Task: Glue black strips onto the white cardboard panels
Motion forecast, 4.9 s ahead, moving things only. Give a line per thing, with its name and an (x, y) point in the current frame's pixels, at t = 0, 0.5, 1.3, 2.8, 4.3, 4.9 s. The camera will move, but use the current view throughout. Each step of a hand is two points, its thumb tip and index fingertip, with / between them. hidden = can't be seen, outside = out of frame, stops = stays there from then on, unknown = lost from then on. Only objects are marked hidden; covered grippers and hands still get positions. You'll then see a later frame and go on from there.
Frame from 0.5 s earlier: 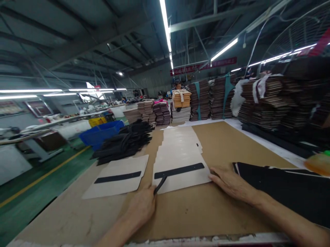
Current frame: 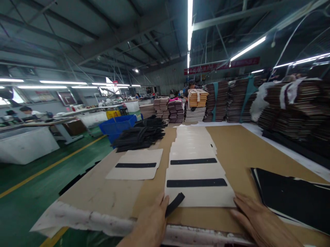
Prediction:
bunch of black strips: (174, 204) (176, 216) (180, 213) (183, 211) (134, 221) (135, 223)
white cardboard panel with black back: (199, 188) (202, 213) stops
black strip: hidden hidden hidden (199, 218) (184, 185) (185, 187)
left hand: (162, 220)/(169, 198) (184, 230)/outside (188, 222)/outside (186, 222)/(202, 232) (163, 213)/(170, 199) (164, 215)/(170, 200)

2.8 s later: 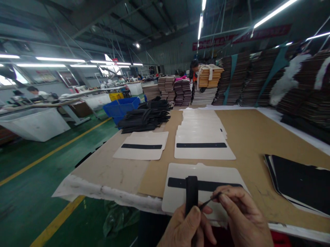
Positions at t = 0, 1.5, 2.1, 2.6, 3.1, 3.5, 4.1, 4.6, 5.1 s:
bunch of black strips: (192, 193) (141, 196) (142, 197) (142, 198) (142, 196) (142, 193) (155, 191) (166, 188) (176, 186)
black strip: (209, 201) (191, 167) (191, 169) (192, 169) (193, 169) (200, 168) (199, 171) stops
left hand: (197, 205)/(210, 213) (169, 191)/(176, 179) (170, 193)/(176, 180) (170, 192)/(175, 178) (168, 192)/(175, 183) (162, 193)/(174, 180) unknown
right hand: (222, 197)/(222, 200) (180, 165)/(180, 165) (178, 169)/(178, 168) (178, 169)/(176, 169) (178, 168)/(176, 167) (229, 167)/(230, 170) (232, 169)/(234, 168) (232, 167)/(234, 167) (237, 172)/(229, 173)

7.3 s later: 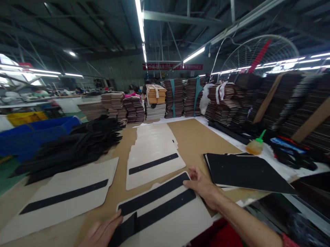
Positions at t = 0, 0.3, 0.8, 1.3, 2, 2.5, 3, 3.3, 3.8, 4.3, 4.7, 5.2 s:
bunch of black strips: hidden hidden hidden (11, 233) outside outside (142, 244) (144, 240) (150, 240) outside outside outside
white cardboard panel with black back: (162, 214) (184, 193) hidden hidden hidden (216, 173) stops
black strip: (155, 193) (175, 172) hidden hidden hidden (214, 162) stops
white cardboard panel with black back: (59, 204) (59, 204) (59, 204) (59, 204) (70, 225) (162, 224) (167, 219) stops
black strip: hidden hidden hidden hidden hidden hidden hidden hidden hidden hidden (165, 205) (149, 201)
right hand: (184, 182)/(187, 171) (207, 166)/(207, 157) unknown

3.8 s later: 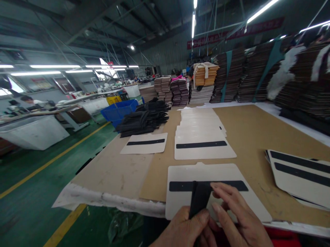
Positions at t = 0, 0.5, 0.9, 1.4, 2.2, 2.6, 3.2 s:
bunch of black strips: (200, 199) (193, 213) (176, 195) (143, 201) (143, 199) (143, 198) (177, 193)
black strip: hidden hidden (218, 179) (195, 172) (196, 172) (205, 172) (200, 169)
left hand: (211, 207)/(217, 245) (206, 233)/outside (170, 199)/(177, 190) (171, 193)/(177, 186) (170, 196)/(176, 186) (164, 198)/(175, 184) (162, 197)/(175, 183)

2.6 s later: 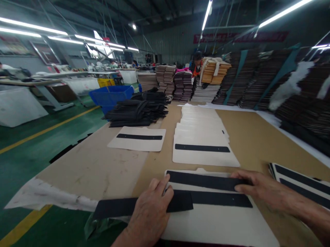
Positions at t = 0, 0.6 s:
bunch of black strips: (131, 207) (172, 201)
black strip: (207, 181) (200, 177)
right hand: (234, 186)/(231, 185) (235, 176)/(235, 174)

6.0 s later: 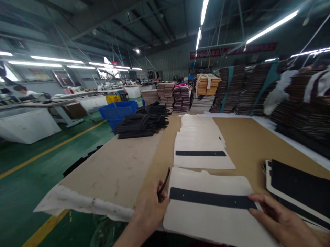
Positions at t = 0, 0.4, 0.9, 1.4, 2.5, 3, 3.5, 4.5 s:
bunch of black strips: (164, 185) (175, 194) (189, 200) (189, 227) (143, 204) (143, 203) (144, 203) (142, 200)
black strip: hidden hidden hidden (238, 222) (199, 179) (201, 180) (206, 179) (204, 180)
left hand: (168, 199)/(166, 188) (183, 200)/(189, 213) (197, 205)/(202, 238) (189, 244)/outside (171, 202)/(178, 193) (172, 201)/(178, 191) (169, 201)/(176, 191) (164, 200)/(176, 188)
right hand: (251, 208)/(250, 201) (221, 214)/(213, 195) (205, 215)/(198, 195) (261, 183)/(253, 189) (178, 175)/(179, 177) (179, 175)/(178, 177) (195, 182)/(192, 176) (232, 179)/(235, 182)

